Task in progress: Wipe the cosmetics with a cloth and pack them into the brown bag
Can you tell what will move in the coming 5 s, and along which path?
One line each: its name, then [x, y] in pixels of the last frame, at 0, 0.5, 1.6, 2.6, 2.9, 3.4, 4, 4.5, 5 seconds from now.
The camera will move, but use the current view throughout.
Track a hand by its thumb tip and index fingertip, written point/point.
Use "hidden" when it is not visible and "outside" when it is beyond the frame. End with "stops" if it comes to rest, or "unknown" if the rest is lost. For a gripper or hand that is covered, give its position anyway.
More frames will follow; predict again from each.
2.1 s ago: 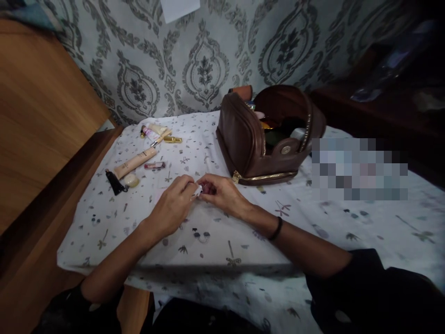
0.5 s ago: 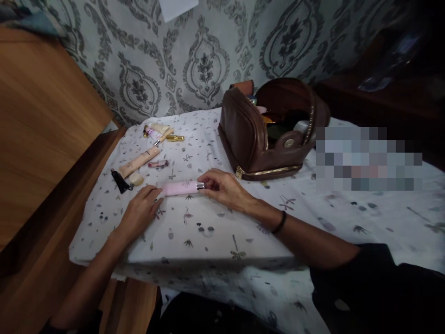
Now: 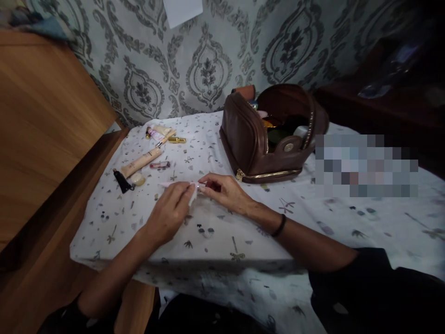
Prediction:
pink cosmetic tube: [182, 186] [185, 185] [189, 182] [188, 184] [190, 185] [189, 182] [191, 178] [180, 174] [182, 161]
white wiping cloth: [193, 193] [165, 184] [173, 180] [170, 178] [184, 184] [167, 181] [171, 176] [150, 165] [182, 178]
left hand: [187, 199]/[197, 186] [168, 185]/[172, 178] [175, 179]/[178, 173] [173, 174]/[176, 176] [183, 183]/[189, 179] [166, 180]/[171, 175] [171, 176]/[174, 168] [157, 162]/[158, 164] [187, 170]/[187, 162]
right hand: [199, 188]/[198, 186] [202, 185]/[199, 186] [202, 185]/[205, 188] [205, 190]/[203, 186] [203, 189]/[201, 184] [202, 187]/[201, 180] [204, 173]/[209, 181] [204, 177]/[201, 173] [214, 173]/[206, 164]

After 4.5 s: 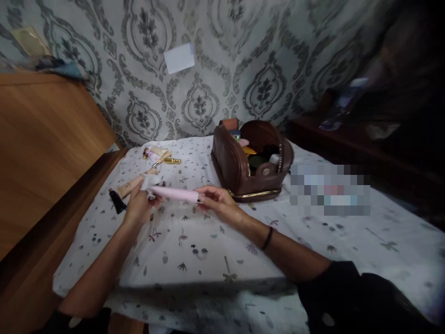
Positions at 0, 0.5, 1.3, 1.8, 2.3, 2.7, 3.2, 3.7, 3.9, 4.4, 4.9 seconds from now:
pink cosmetic tube: [175, 194] [178, 183] [360, 67] [256, 111] [240, 140] [249, 136] [240, 138] stops
white wiping cloth: [148, 185] [177, 198] hidden hidden hidden hidden hidden [159, 204] [159, 204] [159, 204] hidden
slim beige tube with silver cap: [161, 161] [161, 161] [161, 161] [161, 161] [161, 161] [161, 161] [161, 161] [161, 161] [161, 161] [162, 159] [178, 183]
left hand: [155, 183]/[156, 184] [182, 191]/[182, 183] [263, 124]/[252, 130] [251, 146]/[252, 143] [253, 145]/[252, 141] [221, 153]/[227, 151] [178, 185]/[181, 188] [150, 168]/[152, 170] [158, 165]/[155, 162] [162, 163]/[158, 161] [174, 191]/[174, 188]
right hand: [197, 197]/[194, 193] [205, 194]/[199, 185] [369, 49]/[350, 67] [262, 100]/[261, 106] [246, 136]/[241, 139] [262, 126]/[256, 134] [245, 125]/[247, 134] [196, 199]/[206, 209] [181, 199]/[190, 208] [181, 193]/[188, 203] [185, 194]/[182, 186]

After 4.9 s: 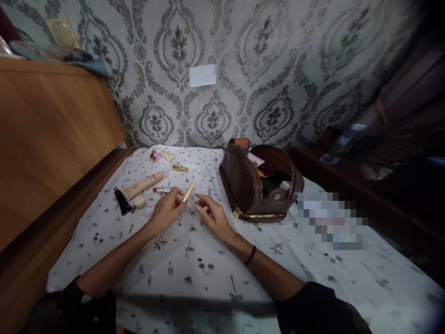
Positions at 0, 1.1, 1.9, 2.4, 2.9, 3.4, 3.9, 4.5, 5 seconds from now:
white wiping cloth: hidden [185, 216] [182, 208] [174, 207] [199, 217] [182, 211] [181, 211] [174, 206] [174, 207]
slim beige tube with silver cap: [188, 193] [194, 220] [191, 218] [190, 213] [192, 214] [194, 216] [195, 217] [192, 213] [193, 212]
left hand: [184, 202]/[184, 198] [177, 213]/[186, 208] [174, 206]/[178, 207] [173, 203]/[177, 204] [194, 221]/[200, 215] [182, 211]/[184, 209] [183, 211]/[185, 209] [174, 202]/[178, 200] [181, 201]/[179, 201]
right hand: [196, 207]/[193, 197] [201, 229]/[203, 230] [204, 227]/[205, 227] [205, 218]/[204, 218] [204, 219]/[204, 221] [204, 222]/[203, 220] [205, 222]/[204, 223] stops

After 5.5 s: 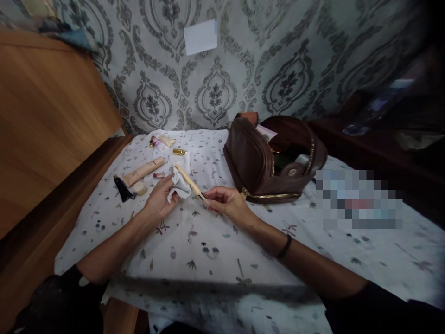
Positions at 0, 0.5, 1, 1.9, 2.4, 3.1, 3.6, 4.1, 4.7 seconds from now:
white wiping cloth: [180, 182] [200, 181] [196, 189] [192, 182] [264, 175] [239, 197] [227, 202] [226, 204] [222, 203]
slim beige tube with silver cap: [190, 182] [198, 173] [206, 192] [248, 167] [309, 101] [281, 115] [266, 123] hidden hidden
left hand: [181, 174]/[175, 177] [200, 185]/[196, 190] [197, 181]/[189, 198] [201, 173]/[198, 171] [262, 169]/[266, 167] [236, 188]/[240, 191] [228, 194]/[231, 196] [227, 196]/[229, 198] [223, 196]/[226, 198]
right hand: [202, 202]/[202, 198] [205, 193]/[206, 194] [214, 184]/[208, 182] [274, 163]/[250, 162] [327, 85]/[314, 94] [265, 127]/[276, 133] [265, 120]/[273, 125] [257, 125]/[262, 131] [263, 131]/[272, 134]

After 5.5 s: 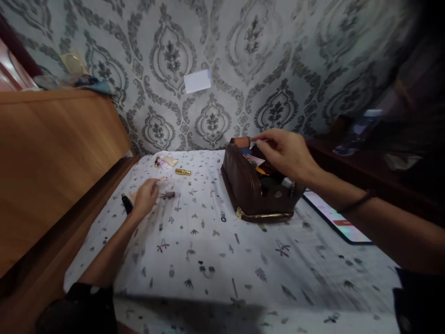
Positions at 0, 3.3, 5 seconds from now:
white wiping cloth: [161, 184] hidden [175, 204]
black cosmetic tube: [127, 203] [189, 209] [192, 217]
right hand: [256, 144]/[249, 146] [196, 214]/[196, 216] [193, 216]/[194, 218]

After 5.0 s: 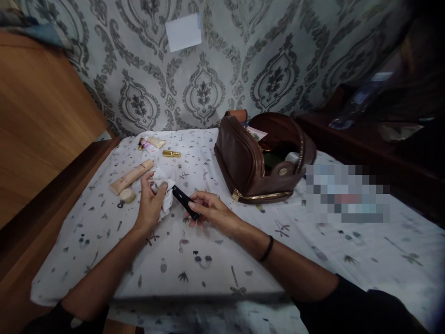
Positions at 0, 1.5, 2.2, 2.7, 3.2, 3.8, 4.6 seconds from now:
white wiping cloth: [163, 190] [183, 217] [172, 211] [156, 222] [191, 215] [155, 220] [187, 216]
black cosmetic tube: [184, 201] [189, 233] [181, 217] [178, 214] [177, 215] [176, 215] [192, 207]
left hand: [169, 182]/[161, 175] [194, 227]/[190, 216] [170, 222]/[176, 215] [154, 220]/[165, 213] [190, 212]/[191, 209] [155, 220]/[157, 218] [183, 214]/[188, 204]
right hand: [185, 203]/[187, 204] [190, 206]/[191, 209] [194, 217]/[191, 213] [196, 214]/[190, 208] [196, 214]/[195, 212] [196, 213]/[194, 213] [193, 213]/[193, 210]

